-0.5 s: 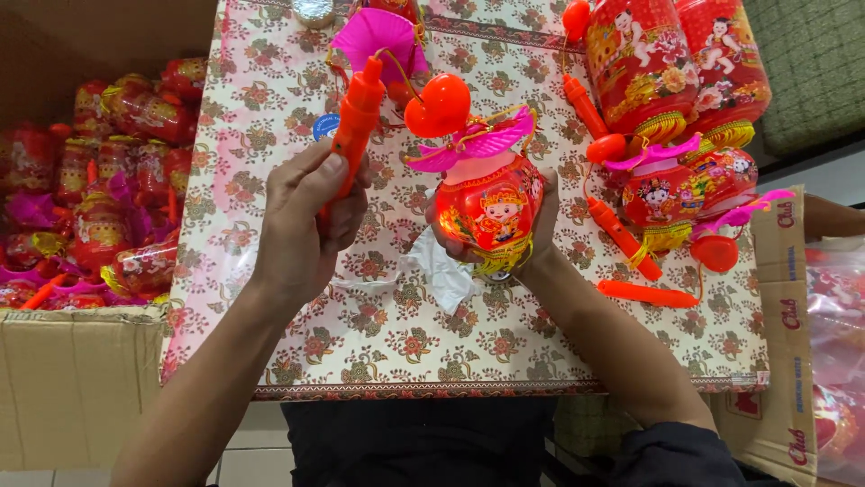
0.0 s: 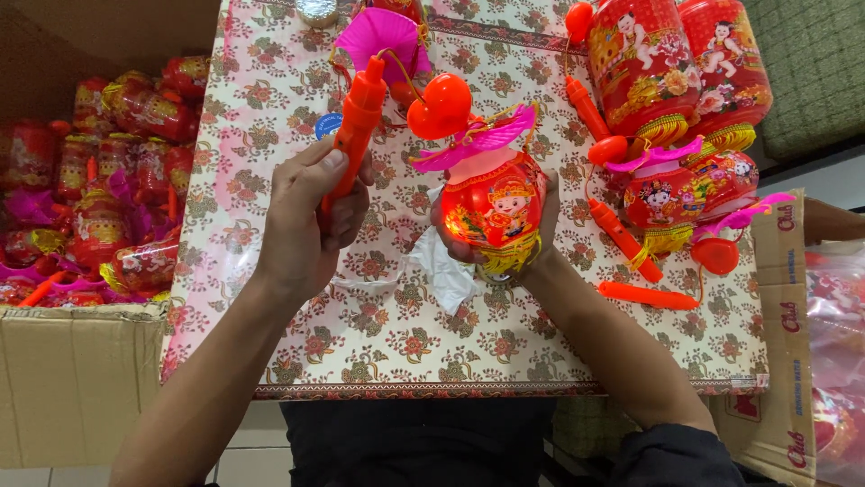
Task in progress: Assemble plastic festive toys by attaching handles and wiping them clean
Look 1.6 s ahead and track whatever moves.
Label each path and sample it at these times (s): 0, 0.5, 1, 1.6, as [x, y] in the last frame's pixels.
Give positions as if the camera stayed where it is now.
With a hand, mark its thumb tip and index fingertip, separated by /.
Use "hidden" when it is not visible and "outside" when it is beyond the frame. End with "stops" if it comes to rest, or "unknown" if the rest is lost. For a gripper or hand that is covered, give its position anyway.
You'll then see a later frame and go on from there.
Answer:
round red toy lantern with pink top: [492, 203] [493, 200] [512, 213] [510, 206]
orange plastic lantern handle: [354, 133] [350, 138] [356, 152] [373, 133]
left hand: [342, 153]/[370, 178] [330, 145]/[370, 178] [339, 153]/[373, 199] [357, 156]/[385, 185]
right hand: [546, 209]/[465, 221] [538, 230]/[463, 237] [529, 229]/[458, 234] [544, 183]/[441, 187]

